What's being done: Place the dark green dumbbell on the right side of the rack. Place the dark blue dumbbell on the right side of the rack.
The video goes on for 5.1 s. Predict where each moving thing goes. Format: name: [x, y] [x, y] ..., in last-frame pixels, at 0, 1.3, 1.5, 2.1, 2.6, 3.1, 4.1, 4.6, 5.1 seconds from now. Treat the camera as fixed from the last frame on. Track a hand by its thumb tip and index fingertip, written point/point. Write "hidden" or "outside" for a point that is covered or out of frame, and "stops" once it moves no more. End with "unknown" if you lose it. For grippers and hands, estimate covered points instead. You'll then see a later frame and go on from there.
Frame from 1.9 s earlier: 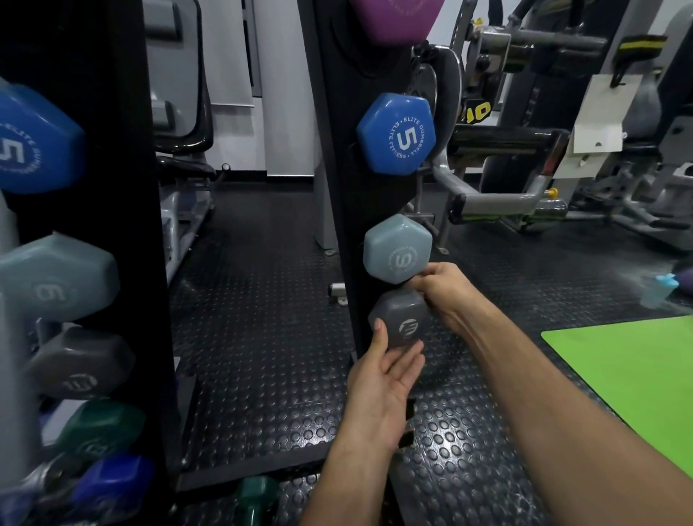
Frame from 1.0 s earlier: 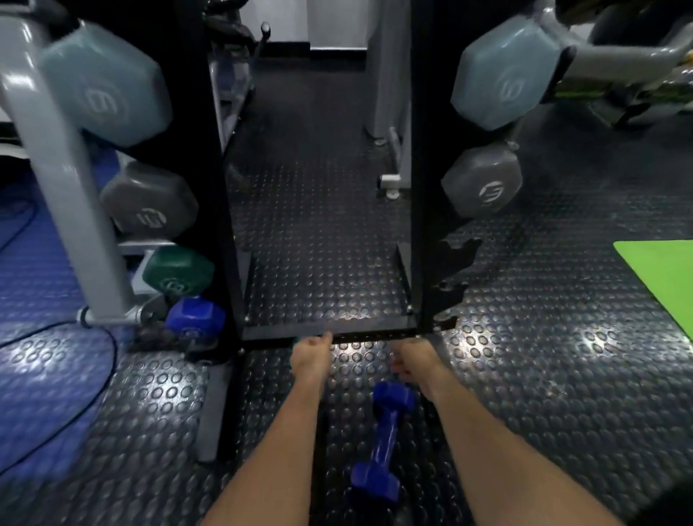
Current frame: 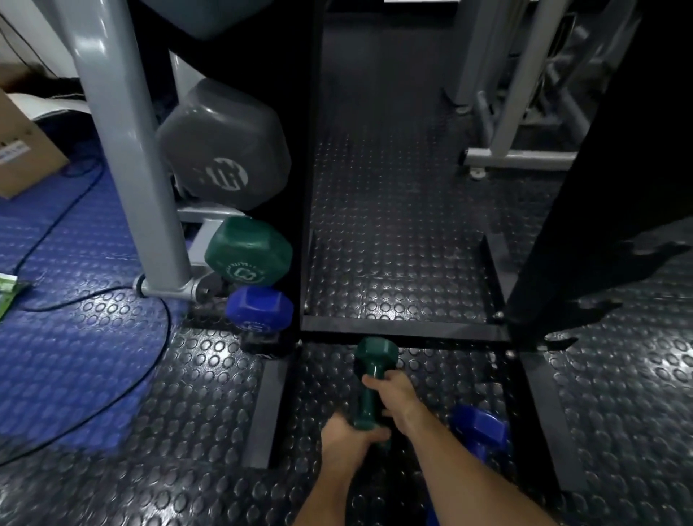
dark green dumbbell: [370, 393] outside outside outside outside outside [673, 260] stops
dark blue dumbbell: [472, 450] [472, 450] [472, 450] [472, 450] [472, 450] [472, 450] [472, 450] [487, 493] [491, 481]
left hand: [387, 443]/[369, 433] outside/[642, 365] outside outside outside [633, 262]/[689, 277] [459, 432]/[449, 434] outside/[448, 496] outside/[466, 511]
right hand: [363, 381]/[365, 383] outside outside outside outside [691, 190]/outside [524, 413]/[526, 419] [474, 454]/[480, 455] [468, 457]/[473, 452]

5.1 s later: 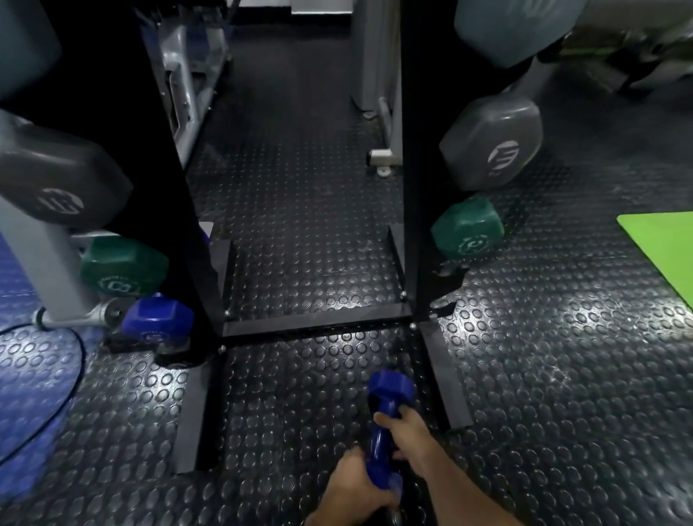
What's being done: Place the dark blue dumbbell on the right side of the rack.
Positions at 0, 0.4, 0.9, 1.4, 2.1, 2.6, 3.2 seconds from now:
dark blue dumbbell: [384, 432] [456, 369] [528, 280] [515, 249] [483, 259] [467, 273] [464, 280]
left hand: [402, 493]/[375, 464] [452, 420]/[415, 376] [530, 344]/[485, 329] [518, 291]/[485, 297] [475, 264]/[478, 269] [467, 274]/[468, 284] [477, 299]/[465, 305]
right hand: [376, 419]/[381, 414] [438, 345]/[444, 351] [495, 258]/[501, 274] [483, 234]/[487, 255] [465, 241]/[455, 239] [460, 256]/[460, 257] [481, 251]/[472, 253]

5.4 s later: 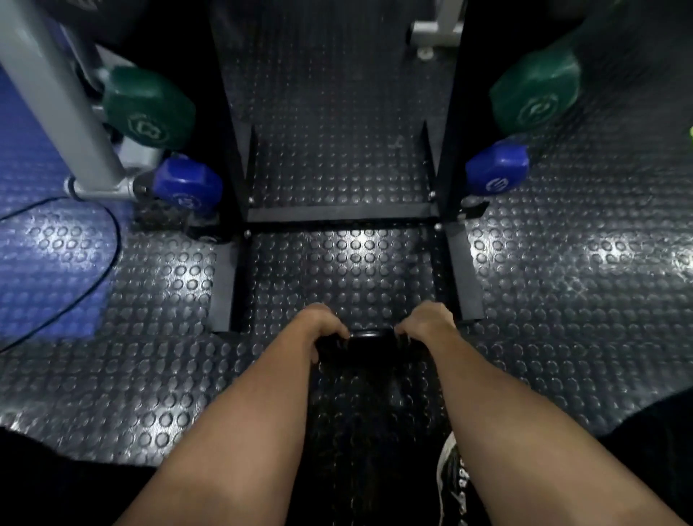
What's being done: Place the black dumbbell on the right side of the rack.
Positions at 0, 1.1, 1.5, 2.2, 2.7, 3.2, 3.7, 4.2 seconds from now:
black dumbbell: [369, 343] [387, 300] [471, 259] [520, 177] [506, 205] [495, 213] [480, 218] [480, 218]
left hand: [347, 341]/[333, 340] [365, 332]/[351, 289] [452, 316]/[451, 291] [540, 210]/[535, 216] [509, 200]/[505, 203] [498, 199]/[509, 206] [470, 210]/[471, 219] [470, 212]/[465, 217]
right hand: [398, 329]/[416, 327] [393, 288]/[390, 295] [467, 244]/[468, 253] [518, 165]/[518, 177] [494, 173]/[486, 171] [488, 184]/[483, 176] [481, 190]/[478, 184] [480, 188]/[477, 183]

